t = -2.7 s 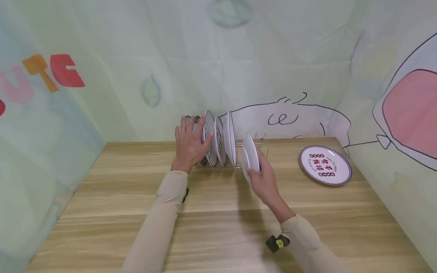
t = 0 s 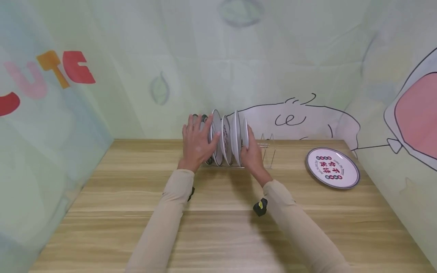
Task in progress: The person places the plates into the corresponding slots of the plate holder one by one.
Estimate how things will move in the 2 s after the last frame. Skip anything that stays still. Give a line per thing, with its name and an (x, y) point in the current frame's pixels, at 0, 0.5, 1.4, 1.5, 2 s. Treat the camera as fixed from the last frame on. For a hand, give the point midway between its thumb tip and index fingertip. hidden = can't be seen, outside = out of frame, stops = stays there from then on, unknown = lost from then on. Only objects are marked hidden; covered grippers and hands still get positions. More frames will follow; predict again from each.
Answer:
right hand: (238, 136) (237, 137) (242, 134) (245, 135) (277, 137)

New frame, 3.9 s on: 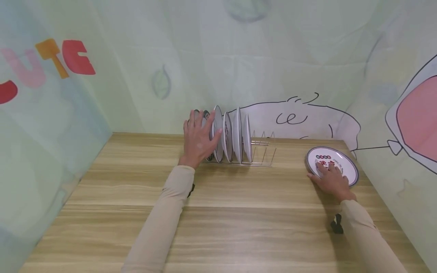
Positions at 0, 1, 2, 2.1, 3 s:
right hand: (302, 167) (302, 167) (315, 165) (315, 164) (319, 161)

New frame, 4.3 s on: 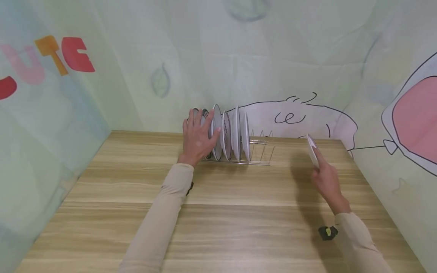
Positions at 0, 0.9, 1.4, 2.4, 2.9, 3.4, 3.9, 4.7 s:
purple-rimmed plate with red characters: (313, 153) (308, 158) (304, 162) (293, 167) (289, 169) (285, 170) (280, 170) (272, 168)
right hand: (306, 157) (300, 162) (295, 167) (284, 171) (281, 174) (277, 174) (272, 174) (264, 172)

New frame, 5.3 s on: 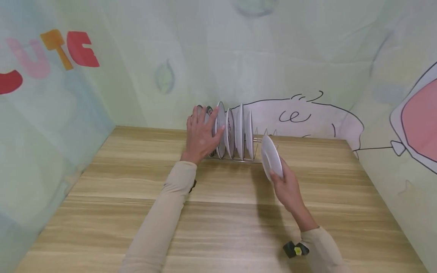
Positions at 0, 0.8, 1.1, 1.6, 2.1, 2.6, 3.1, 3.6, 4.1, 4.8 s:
purple-rimmed plate with red characters: (272, 158) (268, 149) (267, 142) (266, 138) (263, 133) stops
right hand: (264, 162) (261, 151) (261, 144) (260, 138) (256, 136) (254, 135) (254, 135) (253, 137) (252, 138) (253, 140)

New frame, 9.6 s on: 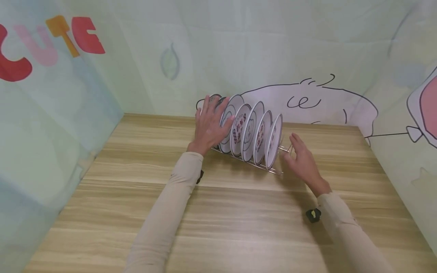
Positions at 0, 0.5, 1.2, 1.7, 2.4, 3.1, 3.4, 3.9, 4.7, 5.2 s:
white plate with red lettering: (263, 137) (264, 139) (268, 141) (269, 142) (271, 144) (271, 146) (270, 146) (268, 146) (266, 146) (270, 138)
purple-rimmed plate with red characters: (274, 141) (275, 142) (279, 145) (281, 147) (282, 150) (282, 151) (282, 152) (279, 154) stops
wire rack holding plates: (250, 143) (251, 144) (255, 146) (256, 147) stops
right hand: (278, 144) (278, 145) (282, 149) (283, 150) (284, 155) (283, 158) (283, 159) (281, 164) (296, 137) (285, 114)

